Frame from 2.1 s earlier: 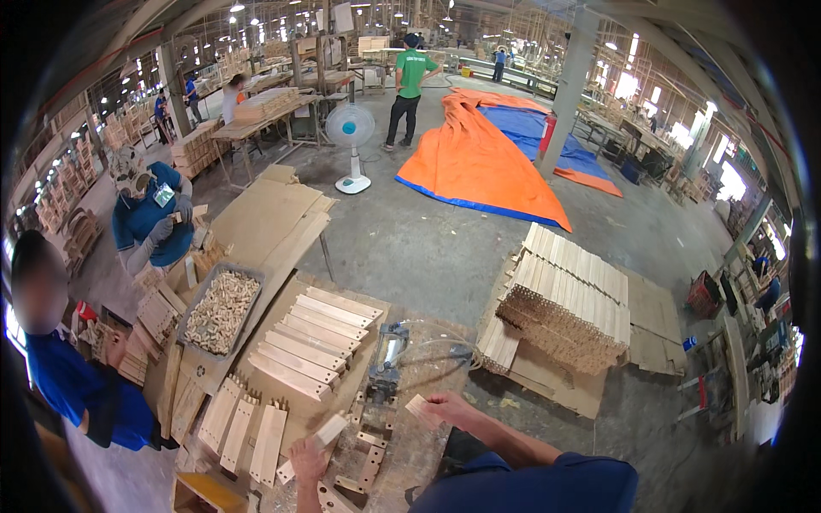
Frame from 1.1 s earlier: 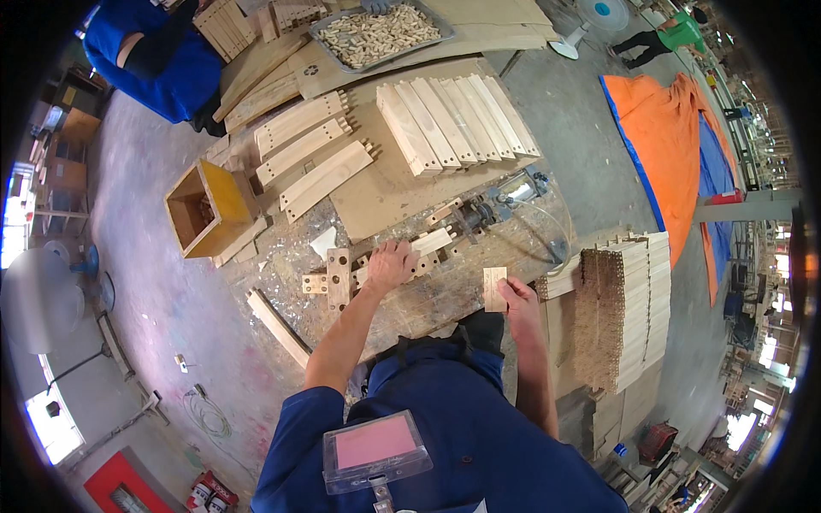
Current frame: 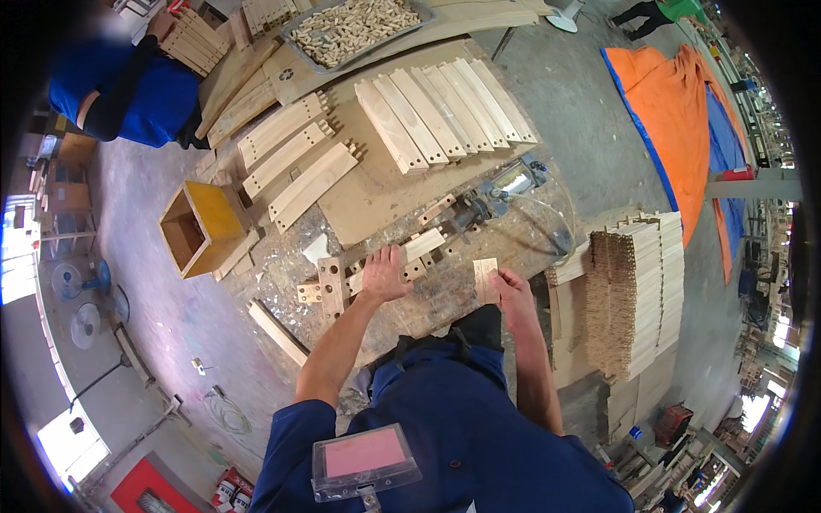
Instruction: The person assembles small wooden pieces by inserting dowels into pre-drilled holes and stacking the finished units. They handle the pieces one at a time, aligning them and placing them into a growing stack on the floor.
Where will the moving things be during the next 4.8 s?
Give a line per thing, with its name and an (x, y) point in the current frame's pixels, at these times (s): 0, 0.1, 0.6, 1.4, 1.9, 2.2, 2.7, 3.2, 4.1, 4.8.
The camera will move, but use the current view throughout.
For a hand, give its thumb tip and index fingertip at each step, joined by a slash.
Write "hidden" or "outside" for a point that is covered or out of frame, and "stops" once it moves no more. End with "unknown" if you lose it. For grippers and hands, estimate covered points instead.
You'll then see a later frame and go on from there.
small flat wooden block: (486, 281) (488, 279) (489, 273) (502, 239) (567, 210) (564, 203) (566, 200) (539, 239) (516, 277) (490, 268)
wooden slat with dowels: (398, 260) (397, 260) (397, 257) (444, 257) (443, 111) (438, 116) stops
wooden slat with dowels: (313, 183) (313, 183) (313, 183) (313, 183) (313, 183) (313, 183) (314, 182) (368, 225) (398, 259) (396, 262)
left hand: (411, 283)/(395, 245) (411, 284)/(394, 245) (414, 274)/(398, 240) (457, 268)/(449, 235) (454, 92)/(430, 97) (441, 92)/(418, 89) (336, 178)/(317, 167) (388, 226)/(390, 199) (421, 277)/(407, 237) (421, 282)/(403, 242)
right hand: (494, 272)/(486, 273) (495, 270)/(486, 271) (496, 264)/(488, 263) (510, 230)/(501, 231) (572, 202)/(566, 203) (570, 194)/(563, 195) (570, 193)/(565, 194) (548, 232)/(540, 229) (524, 270)/(516, 266) (501, 268)/(493, 267)

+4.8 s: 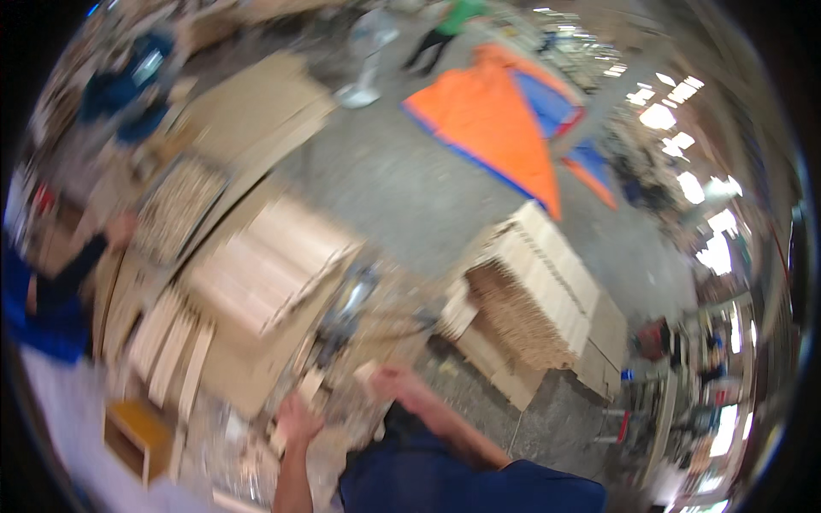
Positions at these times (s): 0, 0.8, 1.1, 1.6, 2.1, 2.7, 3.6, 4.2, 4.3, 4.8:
small flat wooden block: (369, 378) (376, 370) (379, 341) (369, 312) (363, 262) (381, 261) (385, 316) (389, 361) (386, 361) (383, 367)
wooden slat with dowels: (298, 408) (298, 401) (324, 383) (326, 354) (323, 294) (254, 274) (254, 274) (254, 274) (254, 274) hidden
wooden slat with dowels: (195, 372) (195, 372) (195, 372) (195, 372) (195, 372) (195, 372) (293, 393) (294, 404) stops
left hand: (326, 414)/(294, 389) (319, 405)/(287, 374) (338, 390)/(325, 362) (346, 358)/(331, 330) (331, 282)/(299, 262) (237, 286)/(221, 293) (301, 385)/(289, 376) (321, 415)/(286, 390) stops
right hand: (377, 373)/(372, 375) (375, 364)/(367, 366) (379, 339)/(371, 339) (369, 305)/(364, 310) (363, 255)/(360, 261) (381, 253)/(377, 258) (387, 307)/(381, 309) (390, 353)/(384, 353) (386, 353)/(380, 353) (383, 358)/(377, 359)

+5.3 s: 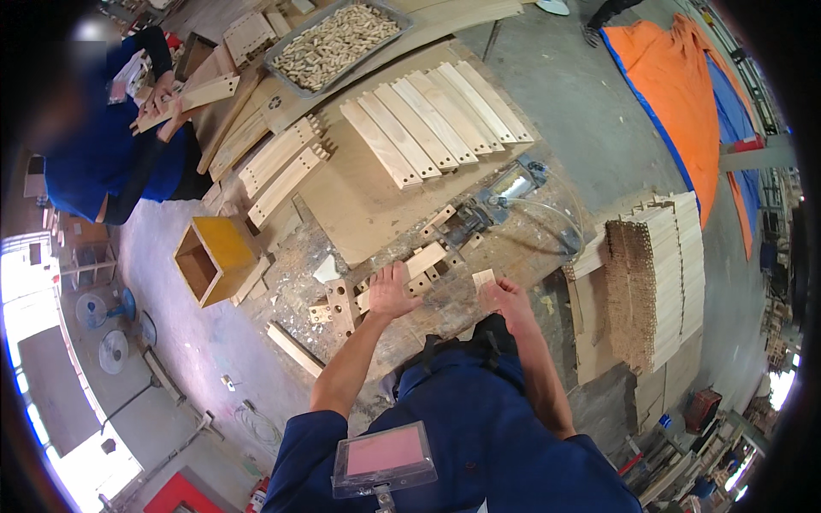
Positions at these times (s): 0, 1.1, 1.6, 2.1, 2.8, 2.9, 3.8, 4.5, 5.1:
small flat wooden block: (486, 290) (509, 225) (537, 169) (546, 165) (522, 249) (495, 283) (472, 308) (482, 290) (486, 282)
wooden slat with dowels: (402, 274) (449, 250) (484, 180) (454, 214) (403, 268) stops
left hand: (421, 297)/(399, 258) (471, 256)/(455, 231) (504, 171)/(474, 142) (476, 214)/(461, 182) (426, 288)/(409, 247) (423, 290)/(406, 248) stops
right hand: (491, 281)/(484, 283) (510, 218)/(502, 221) (541, 160)/(533, 165) (550, 155)/(542, 159) (528, 239)/(519, 238) (500, 275)/(491, 273) (477, 298)/(468, 299) (486, 278)/(479, 282) (491, 272)/(482, 275)

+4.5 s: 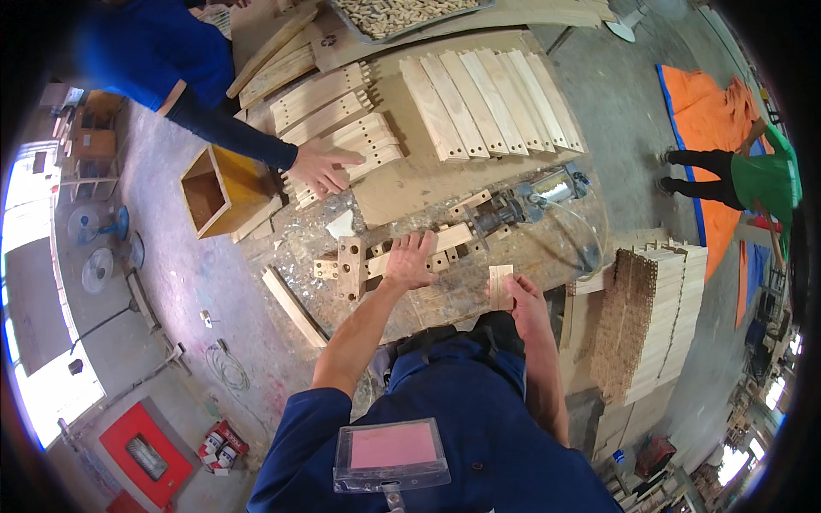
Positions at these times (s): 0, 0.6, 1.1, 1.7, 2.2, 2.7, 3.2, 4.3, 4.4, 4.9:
small flat wooden block: (502, 286) (507, 279) (516, 275) (534, 245) (560, 215) (603, 201) (595, 211) (540, 285) (538, 281) (525, 278)
wooden slat with dowels: (418, 249) (420, 247) (419, 244) (456, 248) (491, 233) (538, 122) (483, 108) hidden hidden hidden
wooden slat with dowels: hidden hidden hidden hidden hidden hidden (356, 162) (421, 246) stops
left hand: (435, 273)/(429, 230) (435, 274)/(430, 229) (441, 270)/(430, 224) (485, 266)/(480, 231) (520, 244)/(509, 211) (555, 92)/(524, 72) (399, 135)/(376, 129) (433, 249)/(430, 221) (447, 267)/(435, 225) (441, 271)/(432, 227)
right hand: (509, 276)/(500, 277) (514, 271)/(504, 272) (526, 266)/(516, 261) (540, 236)/(531, 234) (563, 207)/(553, 205) (607, 194)/(601, 194) (601, 204)/(592, 203) (549, 274)/(541, 267) (546, 275)/(538, 268) (533, 269)/(525, 263)

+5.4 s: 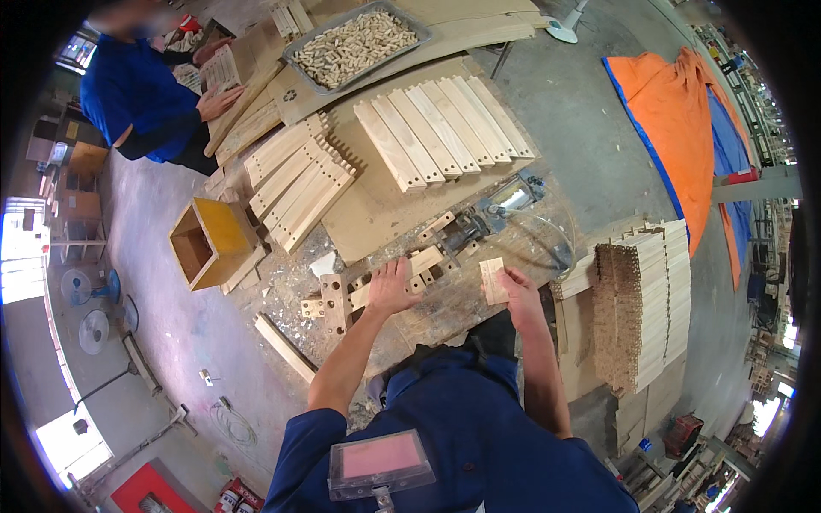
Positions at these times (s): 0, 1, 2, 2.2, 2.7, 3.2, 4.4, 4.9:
small flat wooden block: (494, 281) (509, 230) (552, 236) (540, 248) (521, 280) (522, 302) (468, 317) (482, 287)
wooden slat with dowels: (398, 276) (476, 240) hidden hidden hidden hidden hidden hidden
wooden slat with dowels: hidden hidden (331, 193) (318, 206) (347, 228) (404, 263) (402, 273) (407, 284)
left hand: (421, 294)/(402, 254) (486, 252)/(475, 221) (370, 205)/(355, 200) (328, 209)/(308, 194) (358, 232)/(346, 209) (423, 271)/(413, 247) (420, 295)/(400, 256) (417, 278)/(407, 269)
right hand: (500, 269)/(491, 266) (521, 215)/(511, 217) (561, 218)/(554, 218) (549, 233)/(543, 233) (526, 269)/(519, 266) (527, 292)/(520, 289) (474, 307)/(468, 310) (493, 282)/(485, 281)

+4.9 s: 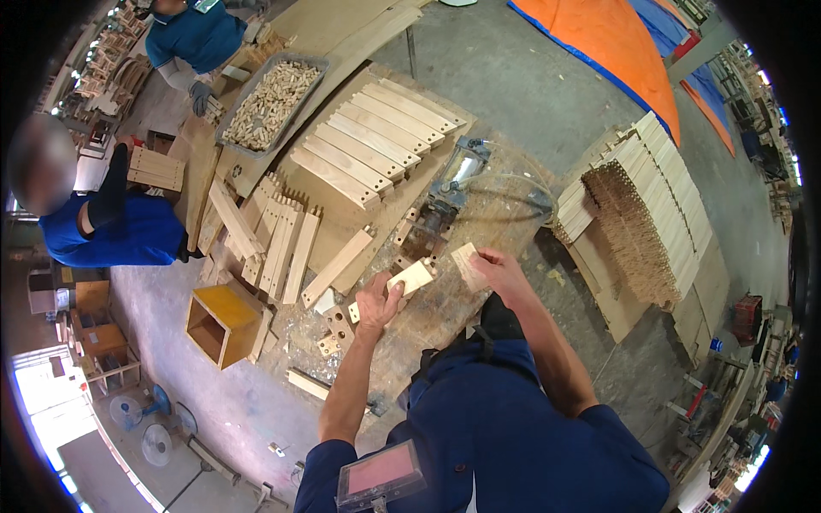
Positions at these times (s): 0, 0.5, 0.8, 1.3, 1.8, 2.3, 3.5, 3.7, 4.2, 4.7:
small flat wooden block: (470, 265) (450, 274) (447, 278) (443, 267) (468, 268) (468, 268) hidden hidden hidden hidden
wooden slat with dowels: (391, 291) (389, 301) (391, 305) (397, 284) (448, 119) (413, 105) (411, 96) stops
left hand: (403, 282)/(392, 278) (407, 296)/(389, 297) (409, 299)/(390, 300) (408, 285)/(383, 276) (448, 184)/(429, 179) (413, 192)/(407, 193) (313, 157)/(326, 172) (317, 160)/(322, 187) (318, 157)/(328, 191) (315, 160)/(326, 194)
right hand: (473, 256)/(467, 258) (448, 265)/(445, 270) (445, 270)/(442, 273) (438, 264)/(441, 250) (446, 126)/(441, 127) (413, 109)/(413, 110) (408, 121)/(414, 124) (407, 117)/(415, 121) (408, 113)/(416, 116) (405, 113)/(416, 114)

